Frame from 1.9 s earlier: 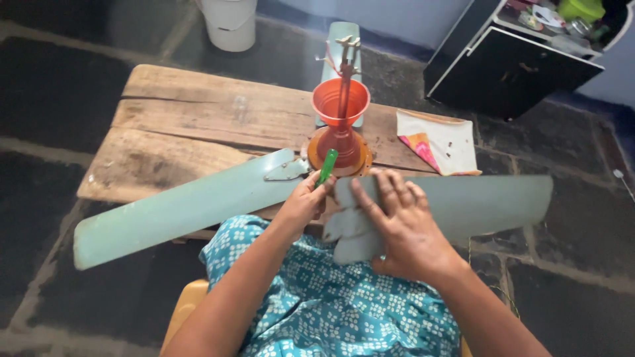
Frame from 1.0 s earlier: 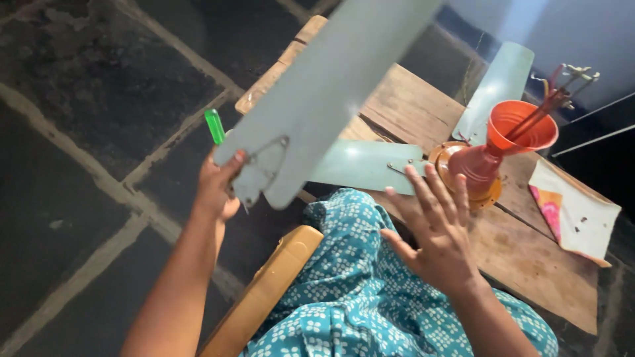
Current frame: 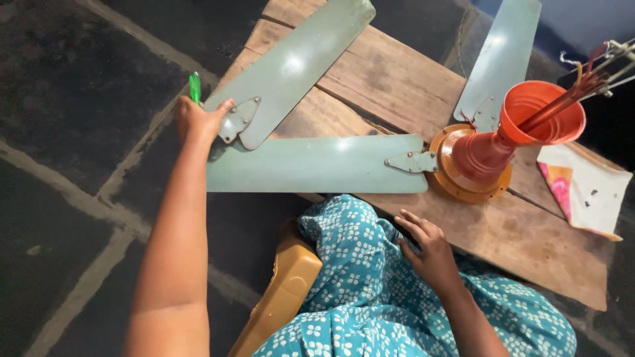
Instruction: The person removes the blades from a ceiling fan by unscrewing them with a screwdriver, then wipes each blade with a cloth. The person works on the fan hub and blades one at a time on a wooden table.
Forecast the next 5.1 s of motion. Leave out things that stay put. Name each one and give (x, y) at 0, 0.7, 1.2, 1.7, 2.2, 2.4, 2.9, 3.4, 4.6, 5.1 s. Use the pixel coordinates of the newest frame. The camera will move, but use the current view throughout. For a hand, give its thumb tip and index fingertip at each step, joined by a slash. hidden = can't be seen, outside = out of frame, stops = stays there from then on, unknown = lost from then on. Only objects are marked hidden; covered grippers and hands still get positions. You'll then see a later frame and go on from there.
loose pale green fan blade: (288, 71) (307, 71) stops
green-handled screwdriver: (196, 101) (370, 131) (375, 134) (442, 119) (479, 149) (483, 155) (593, 163) (613, 171) (552, 154) (546, 164)
orange ceiling fan hub with attached blades: (484, 154) (484, 154) (484, 154) (484, 154) (484, 154) (484, 154) (486, 150) (484, 154) (467, 154) (471, 166)
left hand: (230, 103)/(187, 99) (372, 135)/(364, 133) (379, 136)/(367, 133) (447, 120)/(450, 117) (489, 150)/(489, 140) (502, 165)/(492, 138) (521, 165)/(497, 129) (510, 161)/(499, 135) (443, 133)/(433, 126) (455, 135)/(447, 131)
right hand: (400, 240)/(397, 216) (470, 226)/(482, 210) (493, 202)/(498, 191) (483, 198)/(484, 189) (458, 180)/(461, 178) (462, 181)/(469, 178) (556, 175)/(559, 178) (576, 174)/(576, 176) (526, 170)/(518, 169) (527, 184)/(520, 179)

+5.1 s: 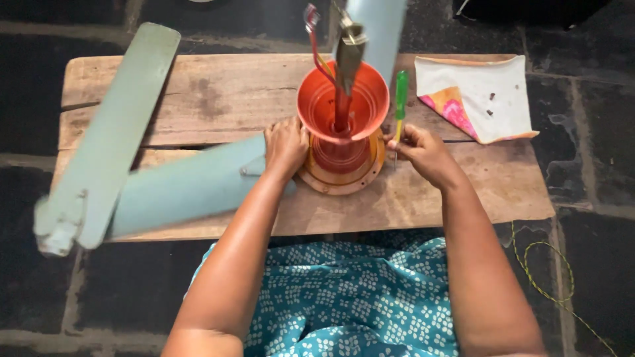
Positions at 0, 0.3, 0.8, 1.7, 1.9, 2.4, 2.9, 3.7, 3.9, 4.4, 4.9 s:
green-handled screwdriver: (400, 112) (396, 138) (387, 139) (387, 142) (384, 145) (378, 148) (434, 98) (418, 115) (412, 129) (412, 92) (399, 109)
left hand: (307, 124)/(302, 121) (317, 125)/(310, 117) (295, 134)/(291, 122) (221, 130)/(208, 124) (226, 114)/(214, 107) (357, 143)/(326, 107) (347, 149)/(341, 116) (335, 166)/(320, 108) (331, 166)/(316, 105) (347, 162)/(326, 110) (340, 164)/(329, 108)
right hand: (391, 142)/(387, 138) (389, 159)/(388, 156) (386, 165)/(383, 158) (390, 164)/(396, 167) (389, 169)/(393, 170) (381, 169)/(383, 172) (423, 126)/(422, 128) (419, 140)/(414, 138) (417, 153)/(414, 153) (413, 118)/(411, 116) (413, 121)/(411, 128)

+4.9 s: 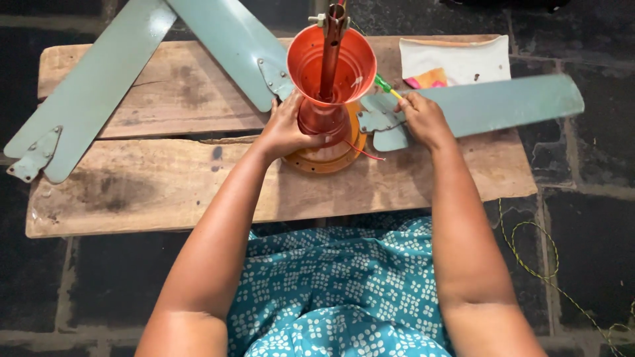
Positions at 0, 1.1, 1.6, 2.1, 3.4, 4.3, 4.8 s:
green-handled screwdriver: (389, 89) (429, 70) (404, 100) (394, 76) (381, 116) stops
orange ceiling fan hub with attached blades: (323, 119) (323, 121) (321, 116) (320, 118) (310, 117) stops
left hand: (329, 143)/(318, 86) (325, 143)/(293, 82) (325, 159)/(283, 91) (329, 126)/(285, 75) (375, 127)/(376, 113) stops
right hand: (403, 100)/(401, 109) (433, 96)/(420, 102) (420, 115)/(410, 123) (383, 109)/(379, 103) (370, 130)/(366, 115) (367, 126)/(364, 114) (368, 132)/(366, 126)

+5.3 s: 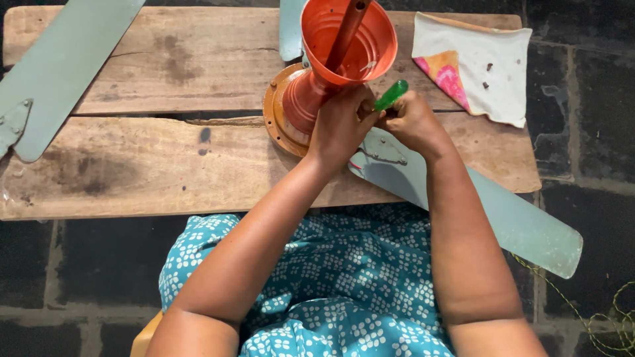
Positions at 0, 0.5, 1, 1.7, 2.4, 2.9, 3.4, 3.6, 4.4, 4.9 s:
right hand: (373, 118)/(373, 115) (371, 119)/(365, 113) (369, 115)/(365, 99) (367, 116)/(367, 107) (375, 119)/(362, 101) (370, 115)/(364, 103) (376, 127)/(371, 115) (362, 120)/(369, 113) (364, 122)/(369, 112) (463, 84)/(466, 78)

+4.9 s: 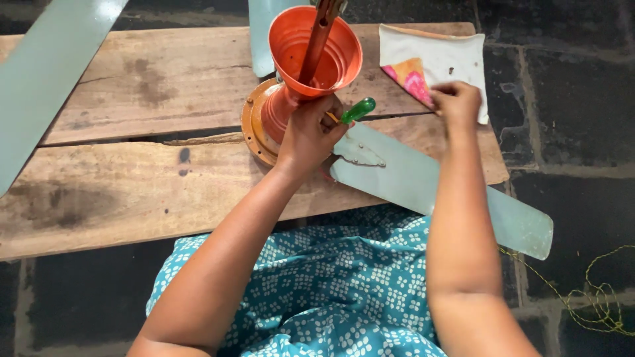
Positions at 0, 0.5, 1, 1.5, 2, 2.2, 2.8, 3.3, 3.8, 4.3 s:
green-handled screwdriver: (350, 115) (356, 119) (362, 119) (361, 122) (361, 122) (364, 121) (364, 115) (355, 121) (357, 124) (348, 119)
small dark screw: (432, 91) (458, 95) (452, 97) stops
left hand: (350, 124)/(337, 116) (355, 130)/(343, 119) (355, 132)/(344, 123) (357, 135)/(344, 128) (355, 138)/(346, 128) (352, 139)/(352, 123) (356, 136)/(342, 131) (347, 135)/(340, 122) (353, 138)/(347, 125) (351, 138)/(339, 121)
right hand: (432, 93)/(434, 87) (467, 100)/(472, 81) (348, 149)/(348, 139) (347, 142)/(353, 139) (346, 143)/(354, 138) (347, 142)/(351, 135) (349, 140)/(345, 132) (342, 144)/(347, 135) (344, 141)/(350, 138) (341, 137)/(336, 129)

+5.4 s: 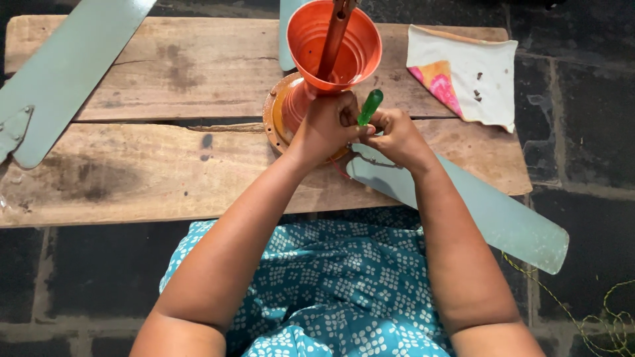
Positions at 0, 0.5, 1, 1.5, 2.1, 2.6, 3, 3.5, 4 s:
small dark screw: hidden hidden hidden hidden hidden hidden hidden (378, 121) (486, 103)
left hand: (370, 130)/(350, 122) (372, 129)/(368, 115) (369, 133)/(367, 116) (369, 132)/(367, 112) (370, 132)/(369, 118) (371, 129)/(358, 109) (369, 129)/(356, 114) stops
right hand: (357, 133)/(358, 134) (358, 135)/(359, 132) (360, 135)/(355, 125) (359, 134)/(353, 124) (360, 132)/(356, 125) (352, 151)/(350, 132) (354, 148)/(351, 138) (381, 122)/(376, 111) (484, 108)/(489, 91)

